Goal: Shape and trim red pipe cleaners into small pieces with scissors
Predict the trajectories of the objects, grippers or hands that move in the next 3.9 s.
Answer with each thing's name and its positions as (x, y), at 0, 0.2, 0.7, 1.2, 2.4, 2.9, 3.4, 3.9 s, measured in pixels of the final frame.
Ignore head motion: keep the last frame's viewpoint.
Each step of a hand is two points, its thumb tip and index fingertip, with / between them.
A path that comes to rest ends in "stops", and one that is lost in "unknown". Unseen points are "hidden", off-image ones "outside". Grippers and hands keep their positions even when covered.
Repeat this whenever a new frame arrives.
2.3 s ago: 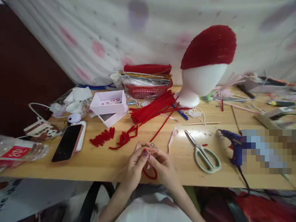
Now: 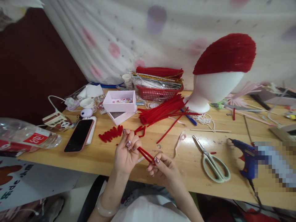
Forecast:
red pipe cleaner: (146, 155) (147, 155) (146, 156) (149, 156) (149, 152) (136, 146) (152, 154) (148, 155)
left hand: (127, 133)/(126, 135) (129, 132)/(128, 134) (128, 133)/(129, 133) (134, 130)/(136, 133) (138, 130)/(141, 129) (117, 125)/(118, 123) (132, 133)/(134, 130) (128, 135)/(131, 131)
right hand: (156, 158)/(154, 164) (155, 159)/(157, 167) (152, 163)/(149, 159) (154, 165)/(152, 166) (155, 163)/(154, 164) (162, 167)/(159, 163) (163, 158)/(159, 177) (158, 159)/(158, 180)

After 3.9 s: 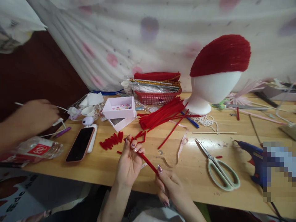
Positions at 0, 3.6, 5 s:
red pipe cleaner: (148, 162) (145, 164) (150, 152)
pale green scissors: (216, 165) (224, 168) (179, 182)
left hand: (127, 141)/(130, 137) (150, 158)/(148, 163) (153, 154)/(156, 159)
right hand: (159, 166)/(160, 189) (228, 174)/(230, 173) (206, 179)/(162, 182)

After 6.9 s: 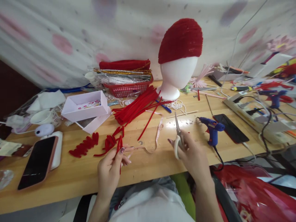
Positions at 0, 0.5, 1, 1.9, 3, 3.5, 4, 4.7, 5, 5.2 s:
red pipe cleaner: (119, 154) (125, 156) (144, 153) (141, 158) (166, 145) (162, 145) (158, 144) (164, 146) (170, 141) (170, 145)
short red pipe cleaner piece: hidden hidden (154, 152) (165, 129) stops
pale green scissors: (179, 136) (183, 138) stops
pink measuring tape: (157, 139) (157, 139) (157, 139) (157, 139) (157, 139) (157, 139) (157, 139) (156, 153) (156, 147) (155, 147)
left hand: (123, 150)/(127, 146) (130, 145)/(134, 147) (143, 155)/(146, 163) (125, 160)/(130, 166) (132, 164)/(134, 152) unknown
right hand: (174, 142)/(174, 136) (182, 136)/(180, 136) (163, 140)/(164, 151) (151, 148)/(160, 165) (172, 147)/(167, 150) unknown

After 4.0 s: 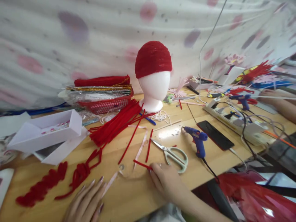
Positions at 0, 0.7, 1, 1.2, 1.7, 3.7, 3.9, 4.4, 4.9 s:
red pipe cleaner: (143, 165) (146, 169) (152, 161) (153, 167) (140, 176) (151, 169) (149, 174) (144, 178) (139, 182)
pink measuring tape: (137, 157) (139, 175) (139, 166) (138, 166) (136, 173) (140, 169) (139, 171) (138, 174) (139, 175)
right hand: (152, 170)/(153, 177) (143, 181)/(144, 181) (149, 172)/(153, 176) (149, 178)/(152, 181) (139, 186)/(138, 183) (144, 184)/(144, 182) (142, 184)/(141, 179) unknown

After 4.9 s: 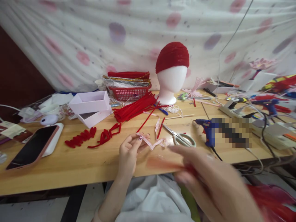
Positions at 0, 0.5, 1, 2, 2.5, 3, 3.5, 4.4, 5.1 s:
red pipe cleaner: (152, 141) (148, 143) (148, 145) (162, 122) (163, 116) (166, 122) (165, 125) stops
pink measuring tape: (151, 145) (156, 145) (155, 145) (162, 135) (164, 129) (163, 133) (163, 133) (163, 136) (163, 137)
left hand: (143, 137)/(141, 136) (143, 138)/(143, 137) (147, 140)/(145, 140) (160, 103)/(160, 103) (161, 104)/(160, 104) (162, 104)/(160, 104) (166, 102)/(160, 103) (161, 102)/(158, 103) (160, 103)/(156, 105)

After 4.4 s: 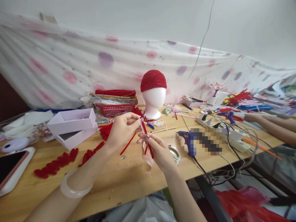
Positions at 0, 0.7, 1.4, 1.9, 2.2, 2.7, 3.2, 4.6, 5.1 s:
red pipe cleaner: (148, 138) (148, 140) (148, 141) (148, 142) (147, 141) (148, 141) (149, 145) (137, 162) (133, 152)
pink measuring tape: (147, 151) (147, 152) (147, 154) (147, 154) (146, 155) (147, 154) (146, 157) (130, 173) (130, 173)
left hand: (144, 119)/(142, 120) (143, 121)/(140, 122) (145, 123)/(142, 123) (145, 123)/(142, 123) (145, 123)/(141, 123) (145, 123)/(141, 123) (145, 125)/(142, 125) (140, 160)/(138, 160) (132, 151)/(130, 153)
right hand: (146, 135)/(139, 136) (146, 136)/(138, 137) (147, 137)/(140, 139) (147, 137)/(140, 138) (147, 137)/(140, 139) (147, 137)/(139, 140) (147, 138)/(139, 140) (143, 154)/(137, 153) (141, 160)/(133, 157)

